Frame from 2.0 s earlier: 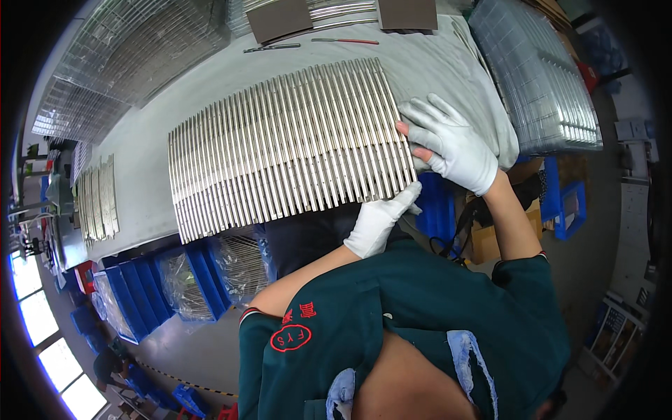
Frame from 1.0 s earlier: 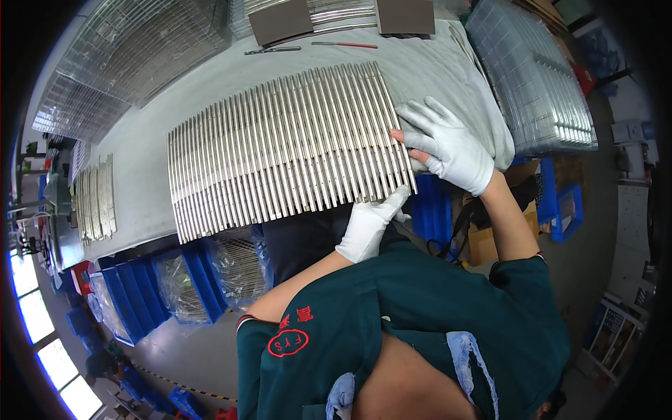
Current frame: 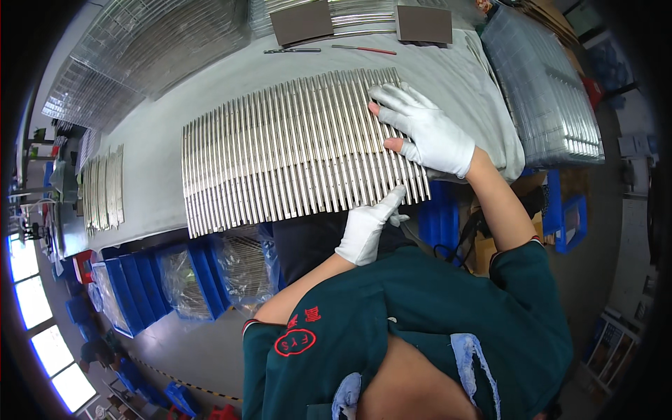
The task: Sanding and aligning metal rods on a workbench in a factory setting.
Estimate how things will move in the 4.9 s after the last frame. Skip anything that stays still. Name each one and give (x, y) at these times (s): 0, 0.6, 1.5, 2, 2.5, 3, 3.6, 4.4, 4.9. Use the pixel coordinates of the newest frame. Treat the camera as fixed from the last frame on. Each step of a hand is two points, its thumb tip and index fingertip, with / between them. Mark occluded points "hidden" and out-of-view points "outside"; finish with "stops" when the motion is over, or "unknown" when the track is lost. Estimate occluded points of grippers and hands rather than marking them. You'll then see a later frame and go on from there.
left hand: (399, 193)/(402, 199) (395, 194)/(395, 199) (388, 195)/(386, 200) (383, 195)/(380, 206) (374, 198)/(374, 208) (368, 196)/(369, 206) (360, 198)/(363, 210) (348, 195)/(352, 206) (338, 193)/(342, 199)

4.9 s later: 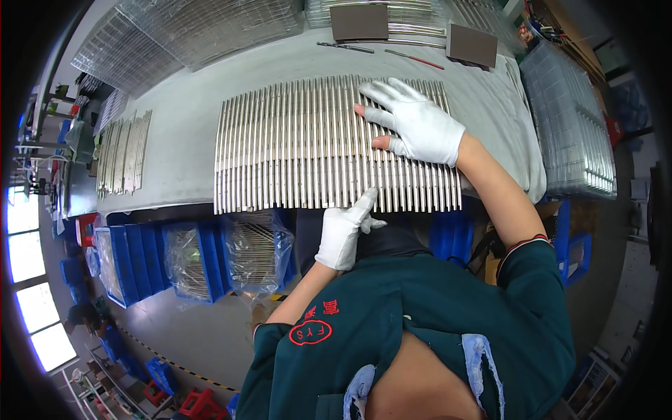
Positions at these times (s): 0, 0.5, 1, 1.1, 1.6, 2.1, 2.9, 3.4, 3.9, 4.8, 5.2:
left hand: (371, 191)/(373, 198) (361, 190)/(364, 206) (366, 196)/(367, 206) (360, 192)/(363, 203) (357, 191)/(356, 203) (354, 198)/(354, 212) (345, 193)/(347, 207) (341, 199)/(342, 218) (344, 203)/(344, 214) (324, 193)/(328, 215) (322, 195)/(321, 215)

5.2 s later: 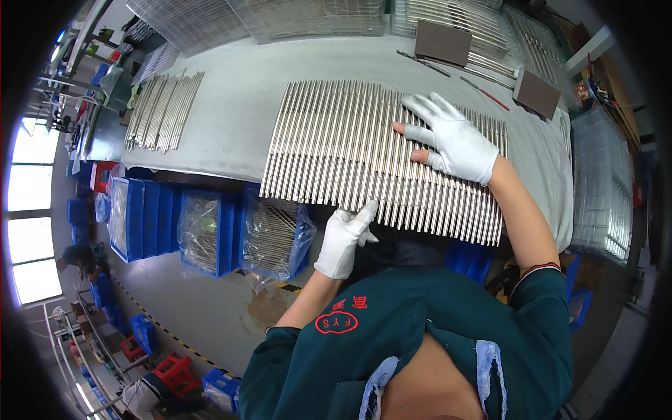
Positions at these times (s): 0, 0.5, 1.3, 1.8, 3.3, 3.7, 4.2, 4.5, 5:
brown sanding sponge: (442, 43) (442, 43) (442, 43) (439, 54) hidden (434, 100) (436, 128) (423, 161) (431, 156)
single metal rod: hidden hidden hidden hidden (399, 119) (370, 165) (370, 169) stops
left hand: (371, 201)/(365, 220) (366, 200)/(360, 217) (345, 214)/(349, 214) (345, 225)/(351, 222) (331, 194)/(313, 175) (353, 216)/(363, 229) (355, 209)/(365, 218) stops

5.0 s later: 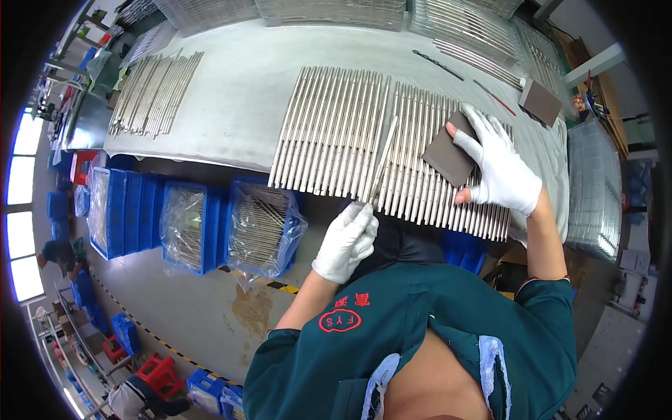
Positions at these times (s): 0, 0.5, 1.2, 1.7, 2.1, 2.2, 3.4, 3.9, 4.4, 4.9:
brown sanding sponge: (449, 152) (449, 150) (448, 150) (449, 150) (450, 149) (449, 149) (401, 135) (403, 116) (418, 106) (400, 112)
single metal rod: (382, 164) (376, 165) (377, 166) (377, 167) (380, 167) (379, 167) (377, 185) (383, 183) stops
right hand: (454, 200)/(454, 125) (450, 193)/(452, 122) (449, 190)/(453, 122) (451, 192)/(458, 123) (450, 192)/(460, 121) (450, 193)/(460, 121) (409, 179)/(383, 142) (419, 163)/(392, 127) (433, 154)/(411, 113) (421, 164)/(393, 126)

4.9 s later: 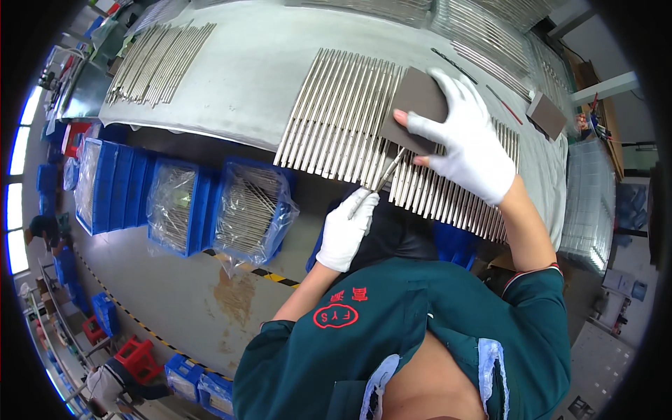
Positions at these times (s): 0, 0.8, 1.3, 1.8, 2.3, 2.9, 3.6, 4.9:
brown sanding sponge: (417, 106) (404, 122) (427, 125) (473, 149) (469, 142) (438, 110) (501, 75) (505, 88)
single metal rod: (387, 172) (380, 180) (383, 177) (392, 165) (391, 164) (388, 174) (389, 167) (383, 142)
left hand: (373, 202)/(374, 192) (371, 203)/(369, 194) (372, 203)/(368, 193) (368, 197)/(376, 210) (376, 201)/(381, 208) (376, 203)/(375, 201) (371, 204)/(369, 194) (354, 201)/(360, 183)
right hand: (429, 160)/(408, 118) (423, 173)/(398, 134) (434, 173)/(416, 134) (470, 199)/(464, 153) (465, 192)/(460, 145) (439, 157)/(425, 117) (495, 96)/(509, 56) (406, 151)/(396, 138)

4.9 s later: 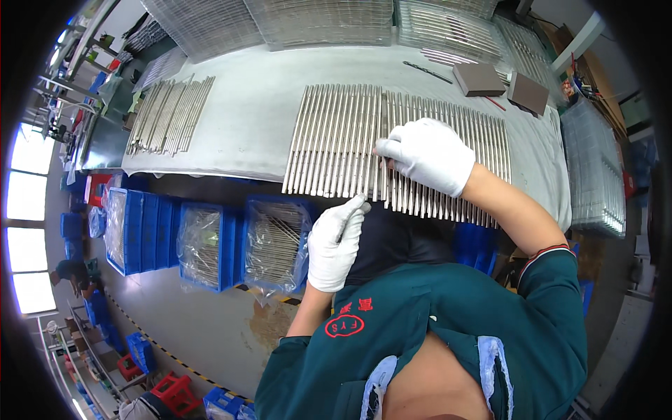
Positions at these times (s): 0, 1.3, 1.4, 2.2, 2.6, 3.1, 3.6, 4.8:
row of metal rods: (397, 124) (397, 153) stops
left hand: (358, 215)/(360, 198) (371, 200)/(373, 213) (369, 198)/(371, 212) (373, 201)/(371, 214) (368, 196)/(365, 211) (368, 198)/(366, 212) (389, 205)/(382, 216) (394, 207)/(389, 216)
right hand: (398, 161)/(386, 151) (392, 144)/(376, 116) (388, 136)/(373, 105) (375, 157)/(356, 124) (378, 148)/(356, 123) (378, 146)/(357, 121) (393, 102)/(381, 83) (380, 126)/(362, 98)

